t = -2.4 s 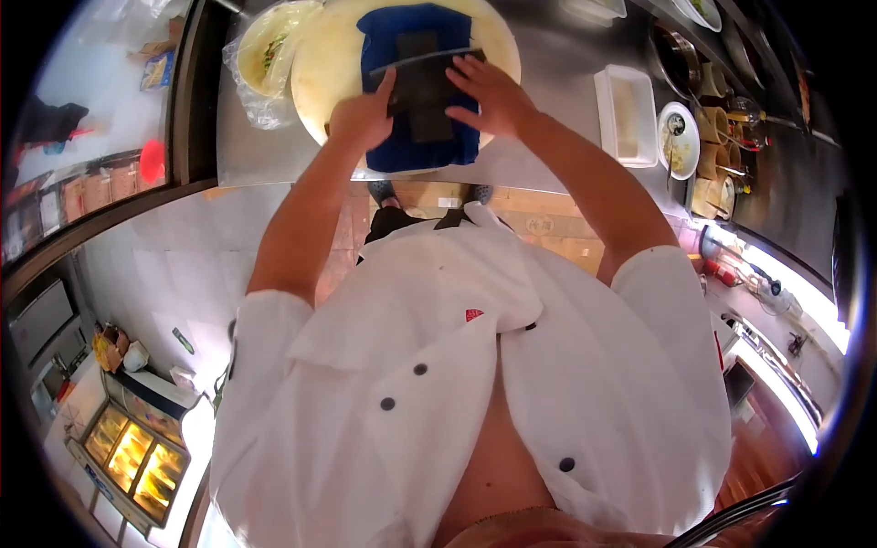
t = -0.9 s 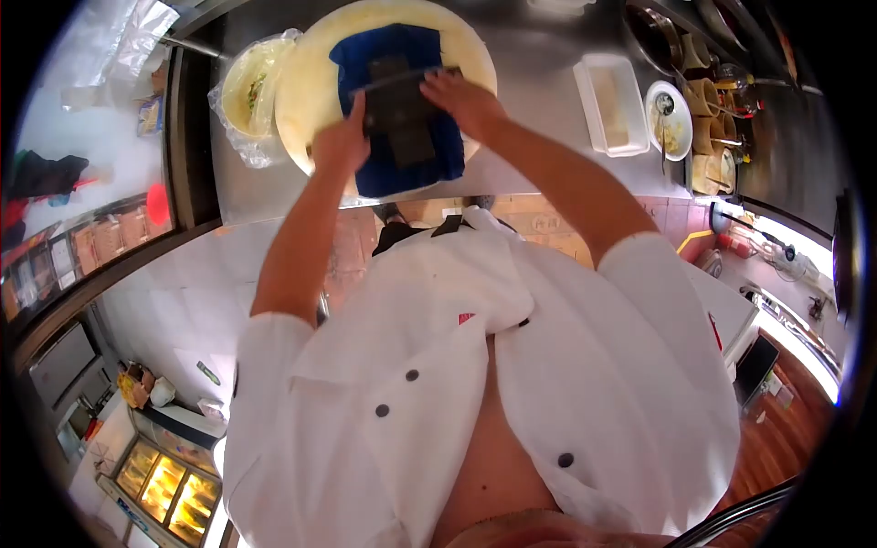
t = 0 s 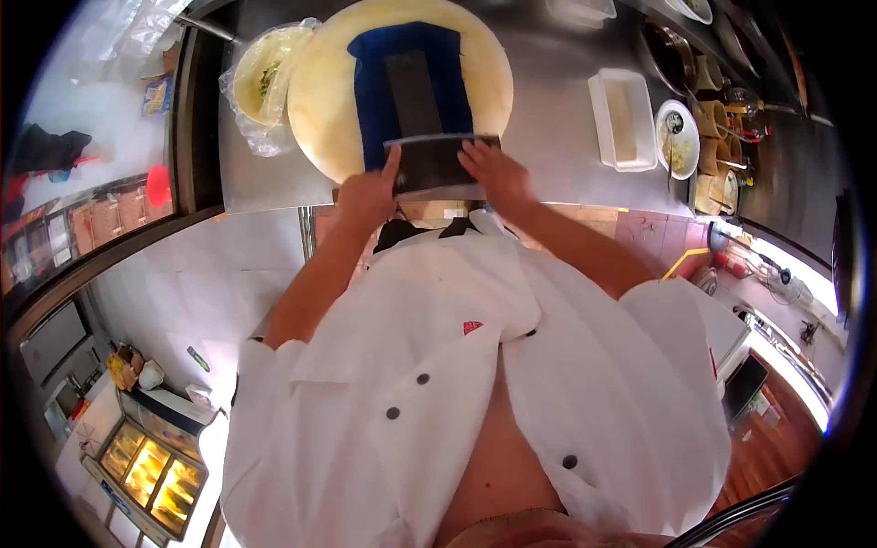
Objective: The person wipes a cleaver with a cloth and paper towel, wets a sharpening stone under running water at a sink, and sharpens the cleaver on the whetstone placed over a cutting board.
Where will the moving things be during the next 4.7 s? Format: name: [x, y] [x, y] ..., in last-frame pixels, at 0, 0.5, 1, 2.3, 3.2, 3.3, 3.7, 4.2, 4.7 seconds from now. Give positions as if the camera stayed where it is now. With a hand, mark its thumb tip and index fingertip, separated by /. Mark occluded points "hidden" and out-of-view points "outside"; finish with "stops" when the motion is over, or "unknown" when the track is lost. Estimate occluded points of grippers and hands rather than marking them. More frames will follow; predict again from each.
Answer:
dark steel cleaver: [436, 163] [435, 148] [437, 132] [444, 155] [442, 151] [441, 154] [441, 157] [443, 157] [443, 147]
left hand: [388, 187]/[396, 139] [388, 170]/[400, 123] [389, 153]/[404, 108] [391, 165]/[414, 122] [391, 169]/[410, 122] [389, 170]/[409, 123] [394, 174]/[410, 126] [393, 174]/[414, 125] [392, 166]/[411, 117]
right hand: [492, 168]/[458, 145] [489, 161]/[462, 134] [493, 153]/[468, 122] [463, 181]/[475, 146] [464, 166]/[471, 139] [463, 168]/[470, 141] [464, 171]/[470, 145] [465, 179]/[473, 147] [464, 169]/[472, 137]

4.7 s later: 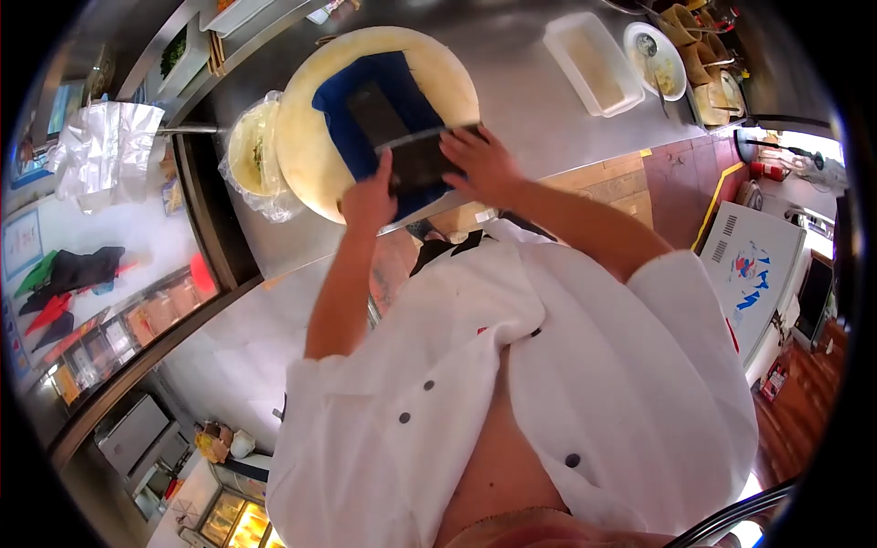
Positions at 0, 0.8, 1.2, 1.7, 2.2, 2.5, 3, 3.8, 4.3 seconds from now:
dark steel cleaver: [422, 162] [398, 141] [407, 187] [400, 188] [398, 196] [365, 146] [358, 148] [383, 209] [384, 207]
left hand: [386, 195]/[385, 145] [373, 184]/[361, 140] [380, 224]/[364, 180] [380, 228]/[363, 186] [380, 232]/[361, 194] [355, 196]/[332, 157] [354, 197]/[327, 164] [379, 242]/[346, 211] [377, 244]/[347, 214]
right hand: [446, 175]/[444, 142] [419, 153]/[415, 123] [423, 192]/[415, 162] [421, 202]/[409, 167] [419, 211]/[403, 177] [390, 163]/[375, 131] [382, 163]/[365, 135] [402, 218]/[382, 188] [402, 218]/[382, 187]

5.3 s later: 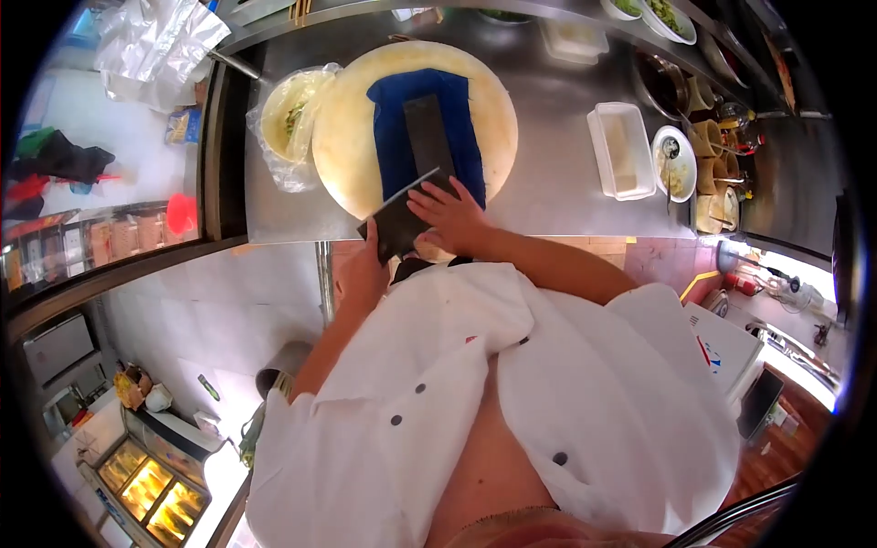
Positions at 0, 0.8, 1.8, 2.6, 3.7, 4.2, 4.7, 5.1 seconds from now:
dark steel cleaver: [406, 218] [396, 154] [402, 158] [420, 183] [449, 205] [461, 201] [459, 199] [455, 161]
left hand: [384, 249]/[367, 209] [379, 196]/[367, 158] [379, 195]/[374, 157] [391, 214]/[390, 174] [404, 223]/[421, 180] [414, 216]/[439, 176] [412, 212]/[438, 173] [409, 180]/[434, 143]
right hand: [420, 230]/[412, 196] [418, 170]/[407, 140] [422, 176]/[415, 144] [439, 197]/[435, 165] [463, 218]/[466, 190] [473, 223]/[481, 188] [471, 225]/[481, 190] [467, 195]/[476, 160]

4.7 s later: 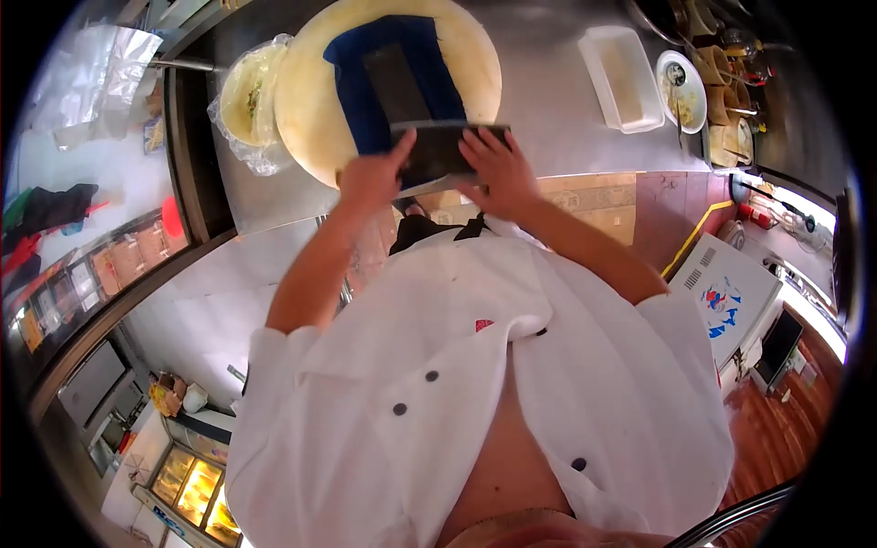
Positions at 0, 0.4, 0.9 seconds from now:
dark steel cleaver: [441, 152] [429, 111] [420, 107]
left hand: [392, 174]/[413, 127] [382, 140]/[402, 94] [376, 140]/[391, 93]
right hand: [458, 180]/[464, 138] [449, 147]/[453, 105] [438, 141]/[441, 100]

